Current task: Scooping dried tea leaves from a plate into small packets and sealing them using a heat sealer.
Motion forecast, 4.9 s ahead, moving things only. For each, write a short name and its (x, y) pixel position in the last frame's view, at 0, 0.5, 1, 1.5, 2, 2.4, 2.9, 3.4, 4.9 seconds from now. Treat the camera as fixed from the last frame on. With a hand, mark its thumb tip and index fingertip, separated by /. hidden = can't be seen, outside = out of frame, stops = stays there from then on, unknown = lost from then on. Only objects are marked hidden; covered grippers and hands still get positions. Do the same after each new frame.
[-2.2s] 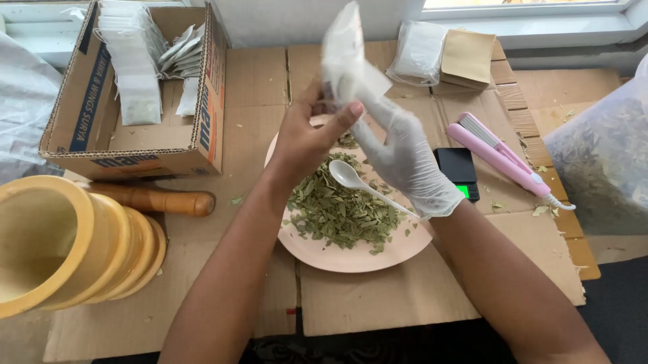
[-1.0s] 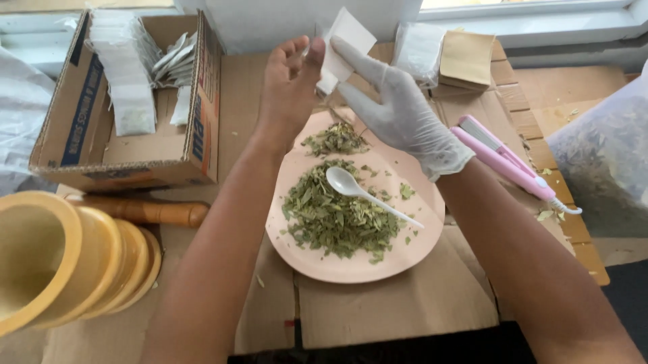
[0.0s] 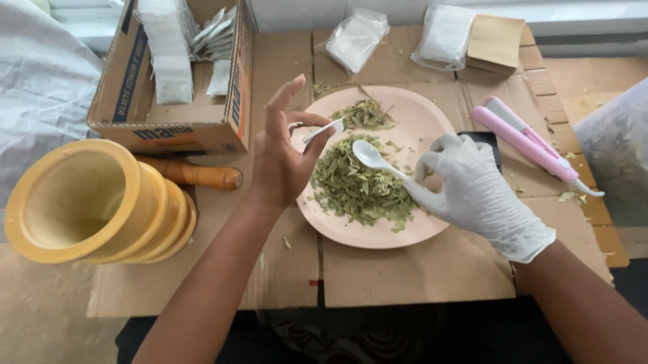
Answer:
white drawstring tea bag: (323, 130) (322, 137) (329, 142) (331, 137) (351, 138) (367, 157) (365, 163) (346, 147) (319, 116)
white plastic spoon: (385, 166) (398, 136) (395, 142) (396, 144) (393, 160) (400, 157) (396, 166) (401, 151) (375, 180)
left hand: (334, 131)/(299, 81) (340, 137)/(308, 89) (342, 145)/(331, 99) (340, 144)/(329, 102) (358, 141)/(373, 135) (358, 183)/(380, 121) (366, 189)/(375, 136) (349, 165)/(355, 121) (335, 140)/(298, 89)
right hand: (407, 187)/(425, 181) (417, 162)/(424, 154) (427, 152)/(434, 150) (430, 153)/(439, 152) (411, 165)/(420, 168) (418, 158)/(425, 158) (416, 168)/(419, 164) (432, 155)/(427, 154) (406, 186)/(410, 172)

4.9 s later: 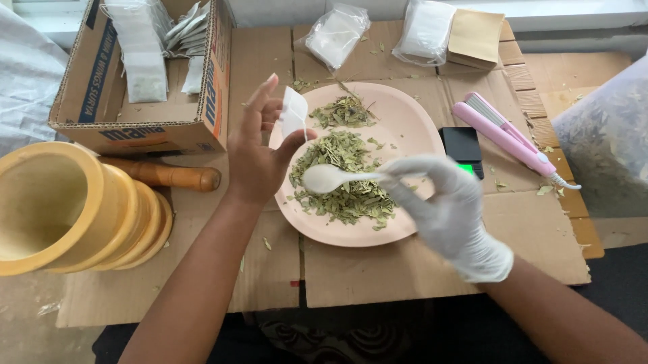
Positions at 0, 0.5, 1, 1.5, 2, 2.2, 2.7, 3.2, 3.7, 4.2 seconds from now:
white plastic spoon: (350, 177) (343, 180) (329, 171) (395, 118) (383, 134) (374, 121) (355, 134) (347, 142) (412, 117) (395, 142)
left hand: (311, 136)/(271, 83) (306, 133)/(261, 78) (308, 132)/(261, 81) (310, 131)/(268, 83) (312, 134)/(272, 86) (312, 136)/(275, 87) (320, 137)/(278, 90) (321, 135)/(278, 90) (317, 137)/(285, 91) (322, 141)/(295, 100)
right hand: (382, 182)/(386, 167) (370, 182)/(373, 170) (347, 176)/(352, 165) (424, 121)/(426, 110) (421, 134)/(415, 122) (401, 129)/(398, 114) (369, 139)/(372, 126) (367, 143)/(363, 132) (451, 107)/(445, 104) (436, 130)/(427, 115)

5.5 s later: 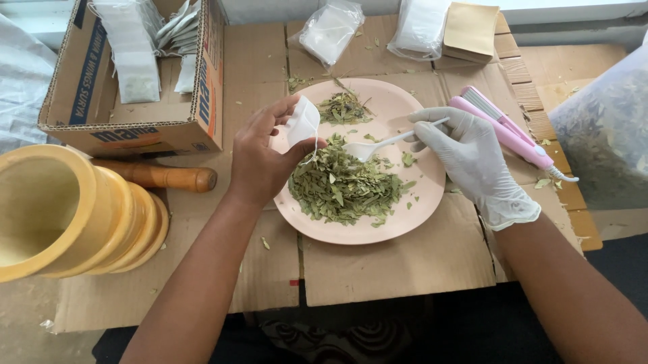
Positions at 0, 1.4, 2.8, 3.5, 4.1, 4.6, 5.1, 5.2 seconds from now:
white drawstring tea bag: (303, 121) (303, 120) (327, 143) (323, 135) (308, 120) stops
white plastic spoon: (387, 142) (346, 193) (434, 146) (404, 140) (405, 133) (403, 118) (367, 132) (370, 139)
left hand: (324, 141)/(292, 98) (321, 141)/(298, 101) (340, 159)/(333, 124) (338, 155)/(325, 115) (324, 140)/(301, 99) (325, 140)/(303, 104) (328, 144)/(298, 104) (327, 143)/(297, 104)
right hand: (414, 127)/(409, 118) (380, 186)/(371, 174) (463, 114)/(454, 110) (436, 130)/(425, 125) (432, 126)/(427, 117) (431, 120)/(429, 109) (391, 142)/(387, 129) (398, 140)/(393, 130)

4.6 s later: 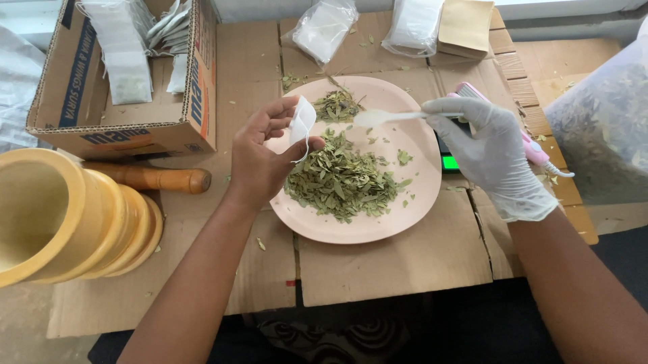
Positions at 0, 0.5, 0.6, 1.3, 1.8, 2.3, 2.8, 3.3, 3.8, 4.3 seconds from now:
white plastic spoon: (398, 116) (361, 131) (365, 138) (378, 128) (389, 117) (392, 126) (397, 111) (360, 139) (446, 120) (422, 135)
left hand: (319, 140)/(296, 103) (323, 143)/(292, 103) (322, 142)/(291, 103) (322, 144)/(292, 103) (321, 144)/(292, 104) (324, 144)/(293, 104) (324, 143)/(294, 104) (326, 143)/(296, 102) (321, 148)/(304, 106) (325, 154)/(309, 113)
right hand: (426, 118)/(424, 107) (386, 141)/(382, 128) (393, 138)/(388, 128) (402, 131)/(400, 116) (421, 121)/(418, 108) (419, 125)/(420, 112) (426, 116)/(424, 106) (390, 145)/(383, 131) (471, 92)/(475, 90) (455, 116)/(446, 110)

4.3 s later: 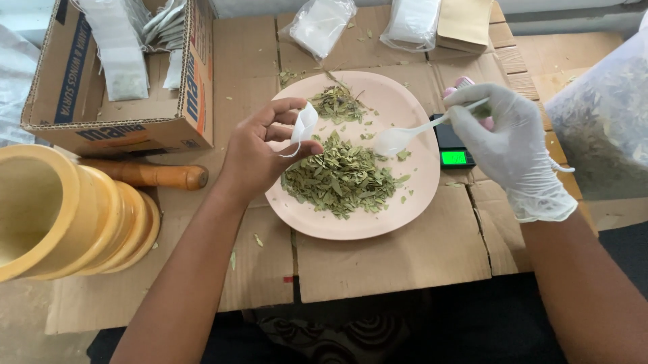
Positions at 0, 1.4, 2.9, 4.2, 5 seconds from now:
white drawstring tea bag: (304, 123) (303, 123) (304, 124) (320, 143) (310, 137)
white plastic spoon: (419, 129) (413, 104) (389, 107) (388, 139) (410, 125)
left hand: (322, 149)/(305, 108) (321, 148)/(305, 107) (321, 148)/(302, 102) (336, 170)/(320, 103) (330, 155)/(320, 106)
right hand: (453, 110)/(443, 104) (453, 101)/(447, 90) (421, 116)/(418, 105) (418, 126)/(410, 123) (458, 112)/(447, 101)

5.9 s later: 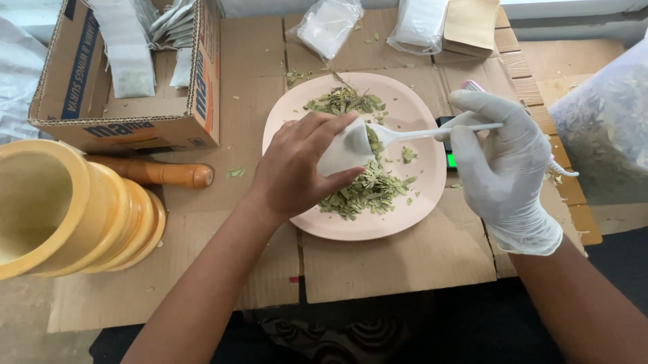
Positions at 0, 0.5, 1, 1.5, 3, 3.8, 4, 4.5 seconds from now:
white drawstring tea bag: (345, 148) (352, 139) (350, 129) (338, 123) (301, 102) (304, 103) (307, 104) (309, 108)
white plastic spoon: (413, 134) (396, 147) (392, 140) (399, 123) (384, 132) (417, 127) (456, 146) (400, 149)
left hand: (362, 170)/(352, 115) (364, 163)/(354, 113) (357, 148)/(344, 106) (348, 141)/(330, 96) (315, 120)/(288, 83) (316, 124)/(290, 83) (318, 126)/(293, 85) (319, 128)/(298, 88)
right hand: (462, 124)/(458, 96) (431, 155)/(421, 133) (440, 153)/(420, 152) (461, 138)/(446, 142) (428, 136)/(413, 137) (472, 116)/(452, 117) (500, 116)/(480, 130) (441, 131)/(423, 133)

